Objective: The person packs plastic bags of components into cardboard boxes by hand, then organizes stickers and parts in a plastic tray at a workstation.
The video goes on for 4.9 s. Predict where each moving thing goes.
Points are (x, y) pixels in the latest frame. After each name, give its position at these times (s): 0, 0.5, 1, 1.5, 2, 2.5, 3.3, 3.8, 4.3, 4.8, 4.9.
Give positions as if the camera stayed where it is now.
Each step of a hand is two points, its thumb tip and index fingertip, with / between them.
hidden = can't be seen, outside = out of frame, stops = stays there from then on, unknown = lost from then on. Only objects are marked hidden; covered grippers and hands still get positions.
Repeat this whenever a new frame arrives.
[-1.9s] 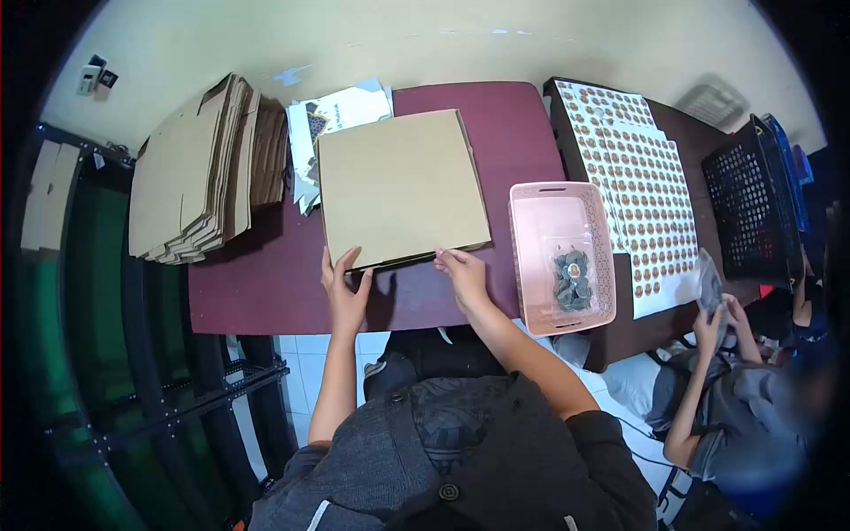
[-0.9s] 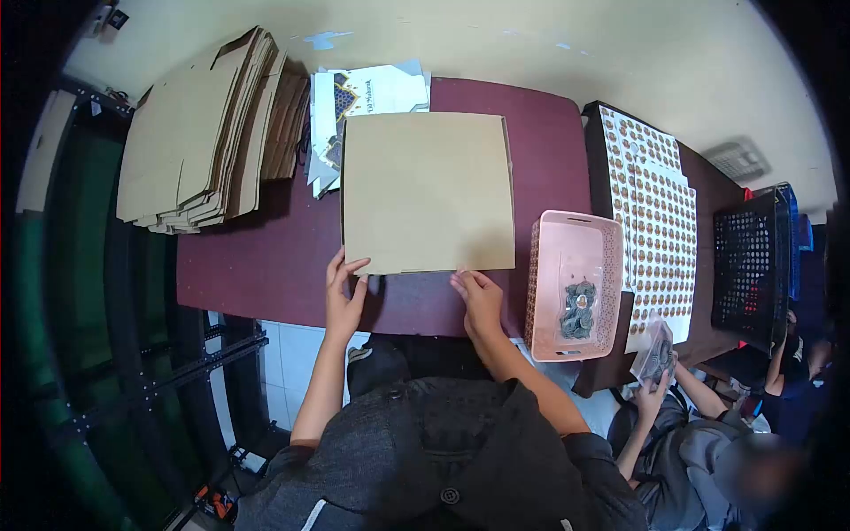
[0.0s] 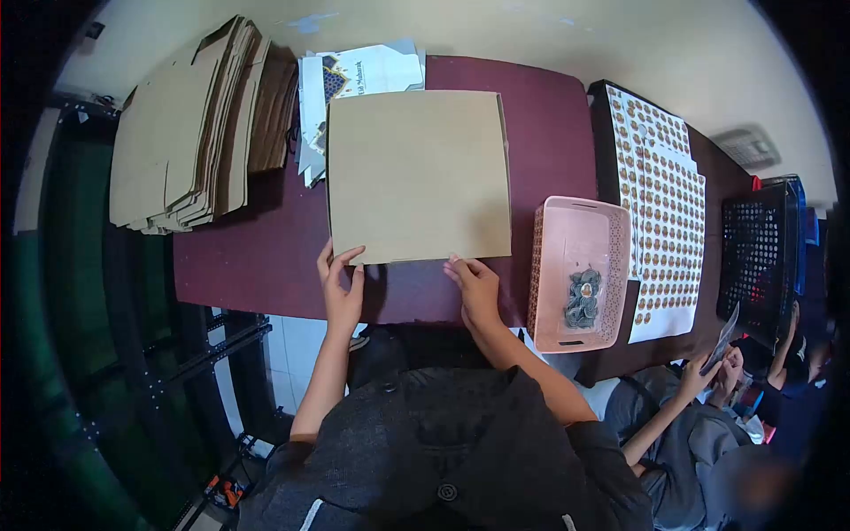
closed brown cardboard box: (418, 175) (416, 178) (412, 187) (407, 189) (404, 178) stops
left hand: (359, 267)/(361, 253) (387, 288)/(360, 275) (395, 272)/(395, 260) (394, 276)/(392, 260) (401, 282)/(391, 261) (406, 288)/(392, 261) (397, 296)/(395, 256) (393, 302)/(392, 254) (390, 299)/(394, 259) stops

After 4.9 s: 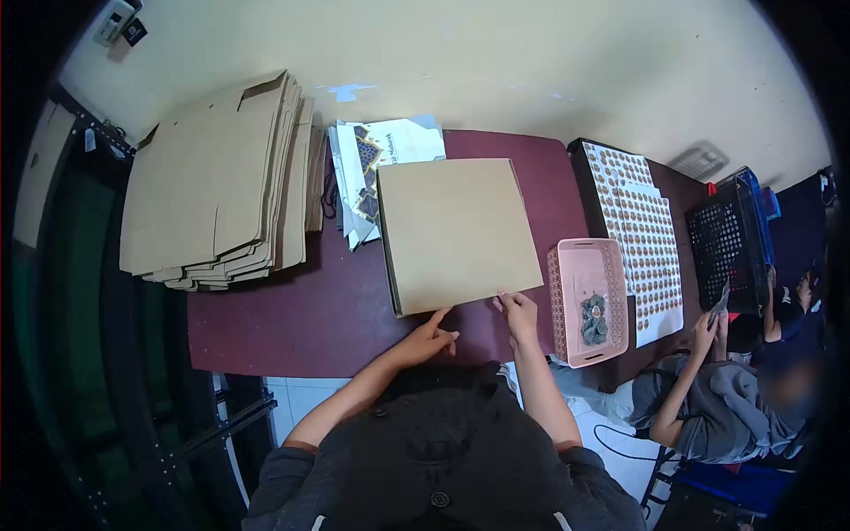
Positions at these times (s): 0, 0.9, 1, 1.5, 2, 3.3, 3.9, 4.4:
left hand: (456, 336)/(451, 306) (441, 340)/(445, 307) (439, 338)/(444, 307) (427, 331)/(430, 305) (430, 339)/(423, 311) (454, 316)/(450, 303) (443, 320)/(440, 306) (435, 311)/(432, 301)
right hand: (501, 291)/(497, 297) (500, 295)/(531, 278) (481, 308)/(483, 287) (480, 303)/(477, 286) (478, 305)/(475, 288) (477, 303)/(466, 293) (471, 302)/(460, 293) (465, 300)/(454, 290)

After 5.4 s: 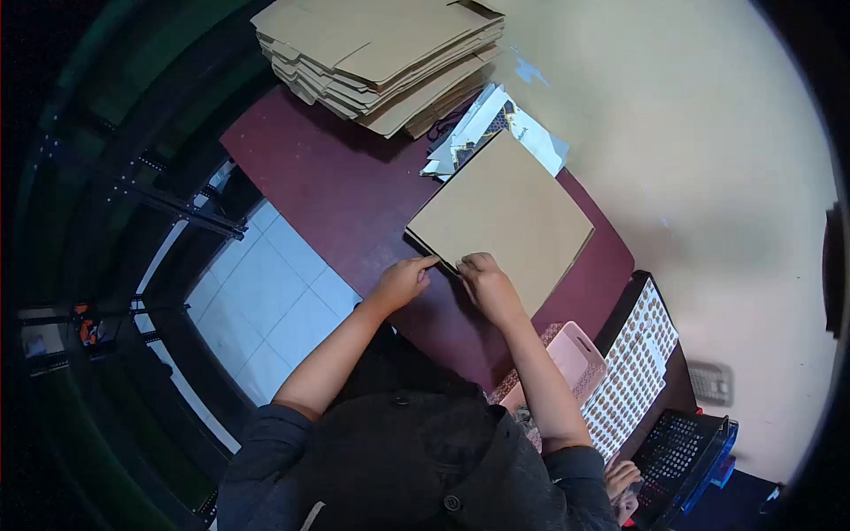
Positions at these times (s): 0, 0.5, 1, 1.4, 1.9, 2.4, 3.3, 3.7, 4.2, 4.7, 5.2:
closed brown cardboard box: (502, 222) (503, 221) (503, 222) (503, 220) (503, 221) (503, 222) (505, 222) (510, 224) (515, 243) (518, 253) (518, 253)
left hand: (427, 278)/(437, 259) (426, 280)/(436, 261) (438, 280)/(447, 263) (434, 277)/(444, 263) (435, 276)/(444, 265) (430, 275)/(439, 261) (440, 255)/(449, 232) (441, 244)/(434, 196) (445, 274)/(441, 232) (512, 311)/(544, 278) (594, 432)/(614, 430)
right hand: (466, 278)/(461, 266) (468, 280)/(463, 265) (469, 280)/(466, 263) (468, 278)/(465, 263) (467, 278)/(464, 263) (462, 277)/(459, 262) (458, 291)/(458, 269) (505, 292)/(546, 279) (530, 315)/(559, 313) (534, 362)/(544, 353) (548, 432)/(553, 430)

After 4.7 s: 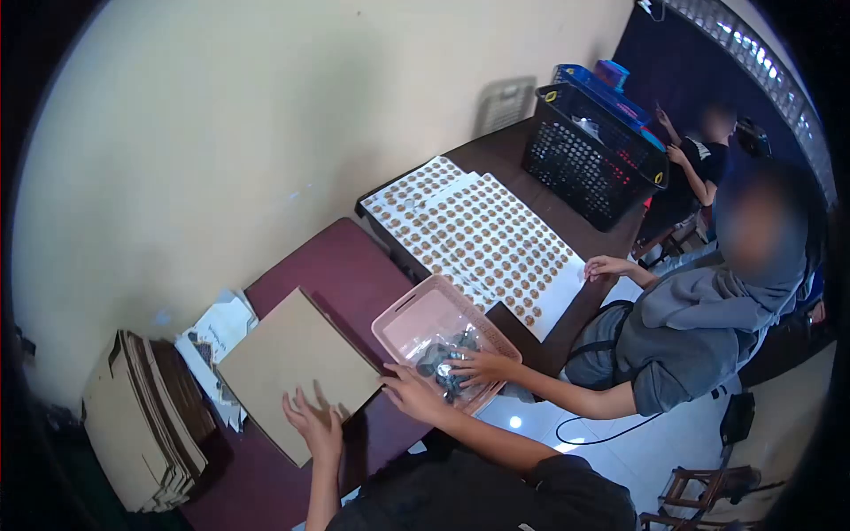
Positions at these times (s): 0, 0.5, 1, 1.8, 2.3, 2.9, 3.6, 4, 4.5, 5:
round brown sticker: hidden hidden (531, 317) (529, 319) (529, 318) (529, 320) (524, 310) (457, 348) (362, 420) (367, 423)
left hand: (331, 413)/(297, 389) (484, 323)/(487, 297) (511, 333)/(519, 319) (513, 330)/(519, 320) (512, 330)/(518, 320) (511, 331)/(518, 320) (522, 309)/(522, 308) (455, 351)/(460, 343) (359, 427)/(363, 417) (336, 415)/(328, 390)
right hand: (389, 391)/(382, 378) (482, 365)/(481, 357) (530, 326)/(529, 322) (529, 328)/(529, 325) (529, 329)/(529, 327) (529, 329)/(529, 328) (529, 316)/(530, 312) (458, 349)/(454, 342) (368, 420)/(362, 412) (376, 425)/(375, 420)

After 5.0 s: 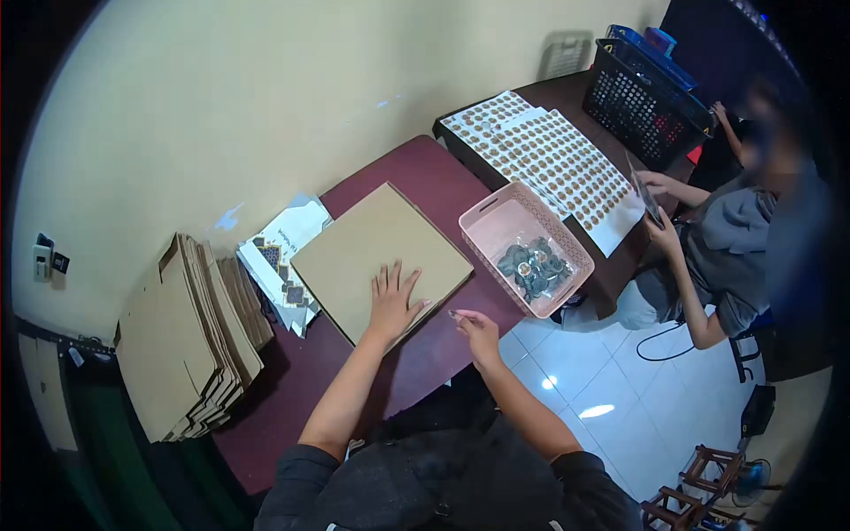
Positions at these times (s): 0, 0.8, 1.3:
round brown sticker: (452, 313) (427, 318) (425, 315)
right hand: (461, 315)/(459, 311) (428, 317)/(439, 312) (429, 316)/(440, 310)

